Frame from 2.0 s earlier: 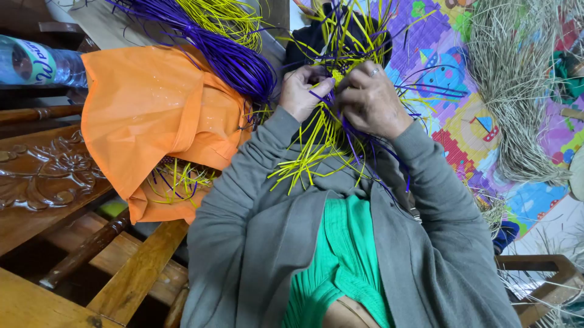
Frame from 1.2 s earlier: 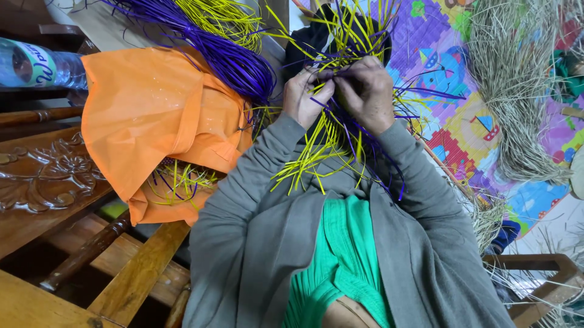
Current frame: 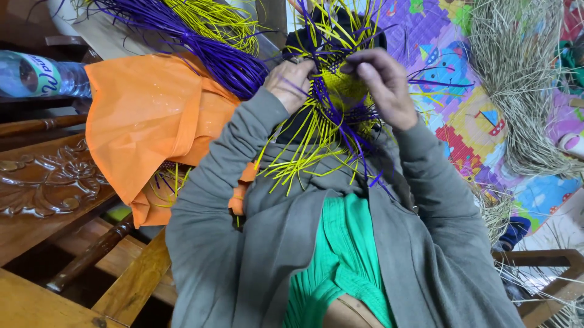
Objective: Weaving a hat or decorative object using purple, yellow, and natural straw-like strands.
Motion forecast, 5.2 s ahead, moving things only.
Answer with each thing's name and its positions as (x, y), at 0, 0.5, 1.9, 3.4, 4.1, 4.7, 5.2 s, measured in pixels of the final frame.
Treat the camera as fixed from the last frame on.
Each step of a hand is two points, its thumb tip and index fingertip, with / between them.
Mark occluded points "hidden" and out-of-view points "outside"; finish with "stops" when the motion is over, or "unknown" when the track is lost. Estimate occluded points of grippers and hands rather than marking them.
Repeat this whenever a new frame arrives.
left hand: (304, 77)/(311, 70) (314, 81)/(313, 83) (315, 81)/(318, 84) (323, 84)/(316, 70) (325, 82)/(322, 75) (326, 85)/(324, 80) (331, 88)/(325, 81)
right hand: (367, 66)/(352, 61) (388, 59)/(357, 67) (330, 97)/(327, 86) (334, 80)/(325, 71) (333, 78)/(327, 65) (335, 102)/(343, 93) (291, 149)/(291, 138)

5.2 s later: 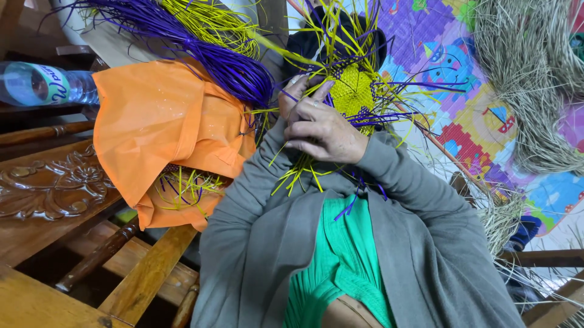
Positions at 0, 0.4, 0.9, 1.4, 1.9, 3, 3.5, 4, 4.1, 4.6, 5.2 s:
partly woven yellow and purple straw piece: (351, 92) (355, 93) (348, 90) (345, 88) (346, 88) (345, 89) (346, 87) (354, 98) (360, 101) (409, 124) (423, 139)
left hand: (331, 85)/(324, 78) (327, 82)/(327, 78) (320, 79)/(320, 83) (319, 83)/(315, 77) (321, 77)/(323, 78) (324, 77)/(323, 75) (323, 76)/(325, 81) (324, 84)/(323, 87) (331, 82)/(329, 90) (332, 69)/(333, 79) (390, 297)/(452, 279)
right hand: (290, 148)/(289, 138) (296, 149)/(295, 142) (338, 90)/(339, 79) (327, 76)/(332, 69) (331, 93)/(330, 87) (333, 85)/(340, 78) (342, 109)/(339, 102) (329, 168)/(331, 162) (336, 176)/(338, 169) (354, 181)/(357, 178) (364, 186)/(366, 184)

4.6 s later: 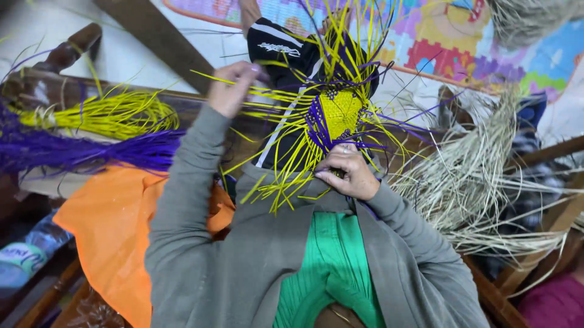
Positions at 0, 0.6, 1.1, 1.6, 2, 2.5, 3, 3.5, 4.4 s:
partly woven yellow and purple straw piece: (340, 113) (362, 122) (353, 127) (366, 119) (376, 114) (385, 116) (385, 116) (385, 116) (386, 110)
left hand: (255, 69)/(262, 78) (371, 297)/(424, 264) (397, 286)/(400, 277) (308, 322)/(311, 306) (303, 248)/(298, 238) (322, 212)/(330, 205) (341, 177)/(341, 170) (350, 197)/(356, 179) (345, 124)/(318, 83)
right hand: (318, 177)/(320, 172) (331, 177)/(332, 173) (326, 179)/(326, 173) (336, 163)/(335, 160) (349, 154)/(348, 149) (345, 229)/(338, 215) (355, 187)/(356, 179) (305, 184)/(306, 174) (306, 214)/(283, 196)

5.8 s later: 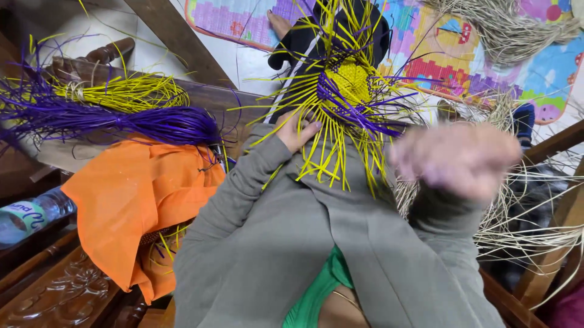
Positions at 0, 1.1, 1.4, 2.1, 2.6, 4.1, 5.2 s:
partly woven yellow and purple straw piece: (349, 85) (332, 91) stops
left hand: (319, 123)/(316, 116) (309, 95)/(319, 87) (291, 71)/(304, 59) (296, 94)/(294, 90) (297, 96)/(292, 91) (307, 98)/(304, 92) (306, 97)/(306, 89)
right hand: (445, 172)/(425, 169) (325, 120)/(314, 112) (314, 124)/(313, 114) (319, 115)/(319, 106) (317, 111)/(320, 102) (331, 95)/(329, 96) (315, 96)/(310, 83)

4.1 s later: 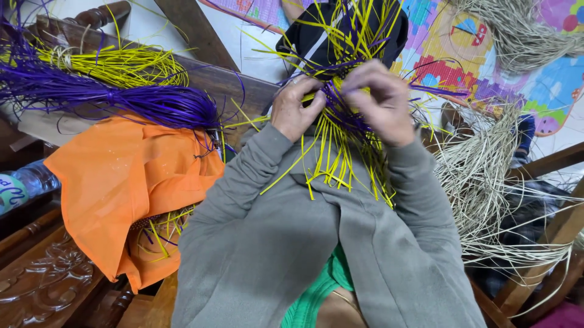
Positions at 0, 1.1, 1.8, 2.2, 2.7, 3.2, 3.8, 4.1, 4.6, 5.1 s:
left hand: (322, 94)/(319, 87) (321, 92)/(321, 83) (318, 79)/(313, 80) (317, 87)/(309, 75) (311, 81)/(315, 64) (324, 84)/(326, 80) (320, 84)/(320, 78) (321, 84)/(321, 80) (327, 86)/(327, 84) (326, 89)/(327, 82)
right hand: (354, 97)/(351, 97) (331, 93)/(329, 79) (337, 95)/(332, 93) (328, 136)/(321, 129) (331, 89)/(339, 80) (331, 86)/(332, 74) (335, 82)/(334, 75) (334, 82)/(333, 75) (338, 105)/(336, 94) (342, 72)/(346, 61)

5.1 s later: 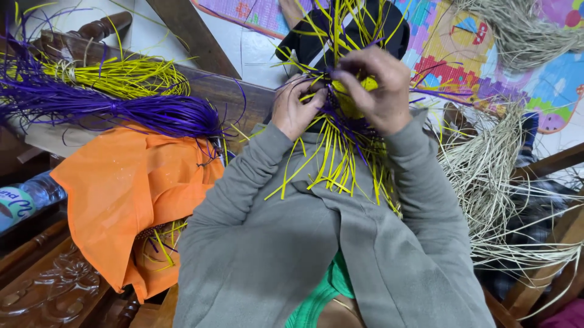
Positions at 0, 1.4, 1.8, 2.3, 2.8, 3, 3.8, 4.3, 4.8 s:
left hand: (324, 93)/(325, 86) (327, 84)/(322, 79) (320, 96)/(321, 87) (322, 87)/(320, 74) (329, 93)/(330, 82) (324, 92)/(321, 78) (321, 97)/(322, 83) (323, 97)/(320, 84) (325, 93)/(324, 92)
right hand: (339, 76)/(343, 65) (357, 84)/(358, 79) (312, 130)/(303, 118) (331, 94)/(343, 82) (341, 90)/(352, 84) (337, 102)/(352, 84) (343, 96)/(336, 86) (341, 95)/(337, 86) (337, 97)/(334, 87)

